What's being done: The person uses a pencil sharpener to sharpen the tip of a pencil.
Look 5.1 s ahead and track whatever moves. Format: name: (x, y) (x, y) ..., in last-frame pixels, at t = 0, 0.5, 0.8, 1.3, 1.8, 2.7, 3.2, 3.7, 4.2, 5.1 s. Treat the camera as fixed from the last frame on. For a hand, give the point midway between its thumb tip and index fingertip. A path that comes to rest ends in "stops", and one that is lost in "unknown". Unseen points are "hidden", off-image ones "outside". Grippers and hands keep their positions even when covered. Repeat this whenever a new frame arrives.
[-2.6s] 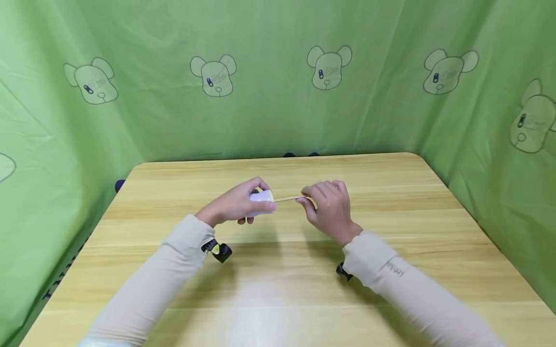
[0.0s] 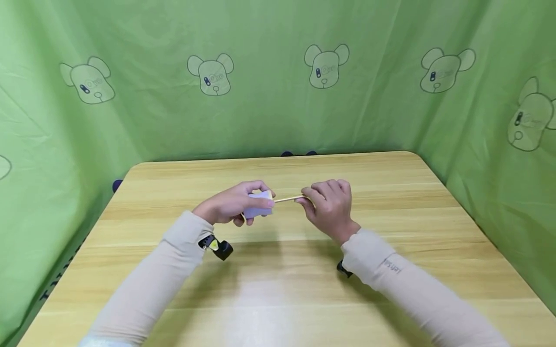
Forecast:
right hand: (312, 192) (314, 200) stops

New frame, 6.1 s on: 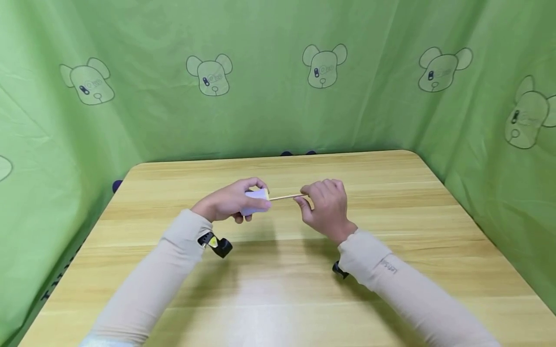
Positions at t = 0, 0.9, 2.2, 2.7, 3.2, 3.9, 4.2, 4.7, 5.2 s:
lavender pencil sharpener: (255, 200) (264, 207) (262, 200) (265, 205) (263, 195) (263, 200) (264, 199) (262, 190) (261, 197)
right hand: (312, 191) (315, 206) (310, 198) (311, 208) (312, 190) (308, 199) (309, 201) (313, 189) (312, 196)

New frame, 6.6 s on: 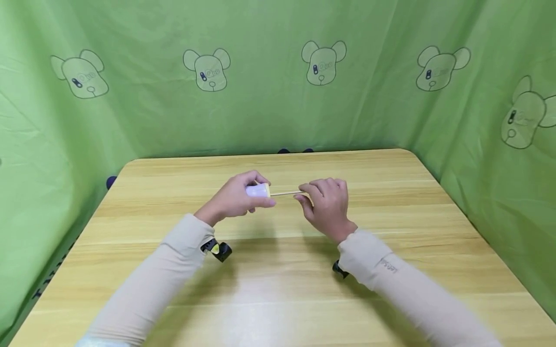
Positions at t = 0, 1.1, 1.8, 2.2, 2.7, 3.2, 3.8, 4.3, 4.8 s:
lavender pencil sharpener: (258, 192) (262, 197) (259, 200) (259, 203) (262, 205) (255, 197) (259, 200) (260, 199) (264, 203)
yellow pencil: (296, 192) (299, 196) (300, 195) (299, 200) (301, 202) (296, 192) (299, 195) (299, 197) (300, 204)
left hand: (286, 196) (287, 201) (286, 197) (285, 204) (287, 208) (282, 196) (285, 200) (285, 202) (287, 207)
right hand: (311, 189) (307, 196) (310, 191) (311, 197) (311, 207) (309, 188) (312, 190) (313, 196) (311, 204)

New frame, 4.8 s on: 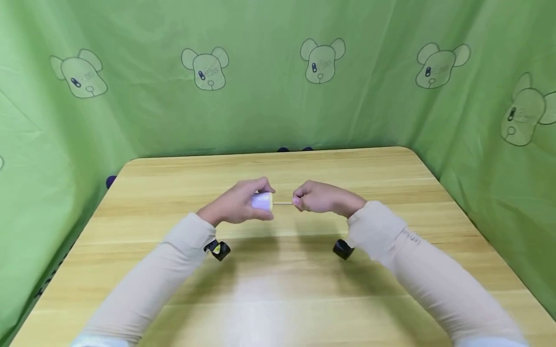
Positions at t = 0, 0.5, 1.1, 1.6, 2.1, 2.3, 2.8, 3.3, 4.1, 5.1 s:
lavender pencil sharpener: (262, 201) (253, 192) (258, 198) (262, 194) (253, 191) (254, 193) (258, 198) (261, 201) (260, 194) (256, 203)
yellow pencil: (299, 202) (293, 186) (296, 192) (297, 191) (291, 189) (292, 191) (294, 196) (297, 197) (297, 195) (296, 202)
left hand: (285, 205) (279, 193) (285, 200) (285, 199) (278, 195) (279, 198) (282, 203) (284, 205) (284, 197) (280, 203)
right hand: (310, 203) (304, 183) (308, 194) (307, 195) (303, 186) (304, 189) (311, 197) (310, 198) (298, 199) (311, 201)

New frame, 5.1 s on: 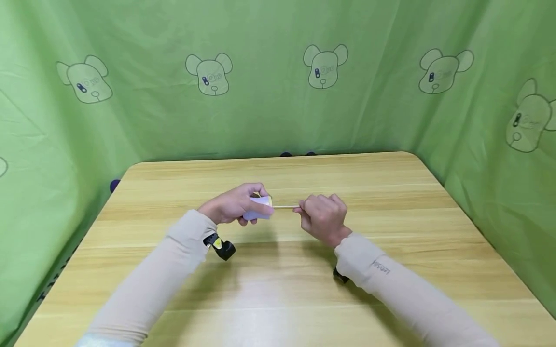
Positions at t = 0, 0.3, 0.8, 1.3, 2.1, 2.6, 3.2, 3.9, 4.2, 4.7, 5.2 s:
lavender pencil sharpener: (259, 207) (258, 205) (258, 200) (263, 204) (265, 209) (258, 196) (260, 206) (265, 206) (265, 204) (254, 202) (258, 210)
yellow pencil: (299, 206) (297, 207) (296, 199) (300, 200) (300, 204) (294, 193) (298, 200) (299, 203) (300, 200) (293, 198) (296, 205)
right hand: (314, 206) (309, 208) (305, 199) (314, 197) (312, 204) (307, 190) (312, 195) (311, 206) (309, 204) (305, 195) (310, 204)

